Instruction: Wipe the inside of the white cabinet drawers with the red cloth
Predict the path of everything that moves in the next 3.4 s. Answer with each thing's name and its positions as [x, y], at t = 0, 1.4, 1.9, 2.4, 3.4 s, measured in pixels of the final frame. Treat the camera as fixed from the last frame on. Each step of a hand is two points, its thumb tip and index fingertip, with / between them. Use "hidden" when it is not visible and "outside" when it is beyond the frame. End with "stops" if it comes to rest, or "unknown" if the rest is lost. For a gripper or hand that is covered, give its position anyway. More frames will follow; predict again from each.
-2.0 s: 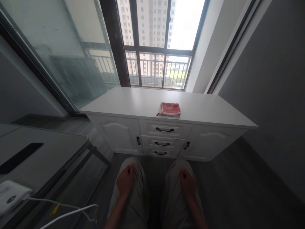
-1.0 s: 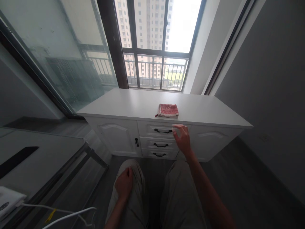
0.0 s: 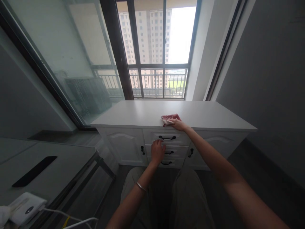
white drawer with black handle: [167, 137] [167, 137] [169, 146] [170, 159] [169, 158]
left hand: [163, 145]/[163, 142] [173, 140]/[171, 140] [174, 155]/[173, 154] [173, 176]/[175, 174] [170, 179]/[175, 172]

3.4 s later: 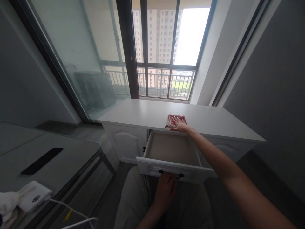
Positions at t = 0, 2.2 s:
red cloth: [177, 121] [151, 157]
left hand: [173, 184]/[178, 176] [143, 185]/[144, 179]
right hand: [169, 129]/[172, 118] [152, 165]/[152, 170]

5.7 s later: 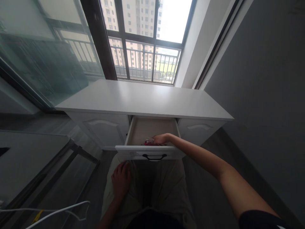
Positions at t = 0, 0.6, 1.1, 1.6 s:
red cloth: [152, 142] [167, 121] [167, 128] [167, 137]
right hand: [153, 144]/[152, 146] [164, 125]/[160, 120] unknown

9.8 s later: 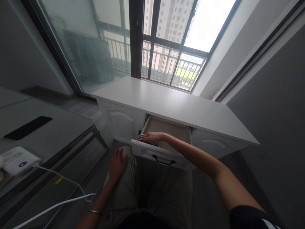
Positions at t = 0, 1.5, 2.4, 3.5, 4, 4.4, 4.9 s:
red cloth: [148, 140] [188, 154] [207, 143] [238, 173] [242, 177] stops
white drawer with black handle: [165, 149] [165, 149] [165, 149] [165, 149] [166, 146] [166, 141] [168, 132]
left hand: [126, 155]/[122, 149] [126, 155]/[123, 148] [126, 155]/[124, 149] [163, 165]/[163, 170] [164, 155]/[163, 160] [165, 143]/[165, 146] [168, 132]/[168, 135]
right hand: [144, 141]/[143, 143] [193, 158]/[186, 159] [218, 150]/[217, 144] [248, 180]/[245, 172] [253, 184]/[250, 176] stops

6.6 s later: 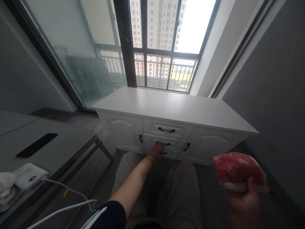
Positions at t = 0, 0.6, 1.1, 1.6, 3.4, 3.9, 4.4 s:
red cloth: [240, 172] [223, 165] [216, 166] [213, 168] hidden hidden [151, 158]
white drawer with black handle: [163, 143] [164, 142] [163, 151] [162, 160] [161, 160] stops
right hand: [248, 177]/[247, 170] [233, 171]/[231, 165] [224, 171]/[223, 163] [221, 173]/[219, 166] unknown

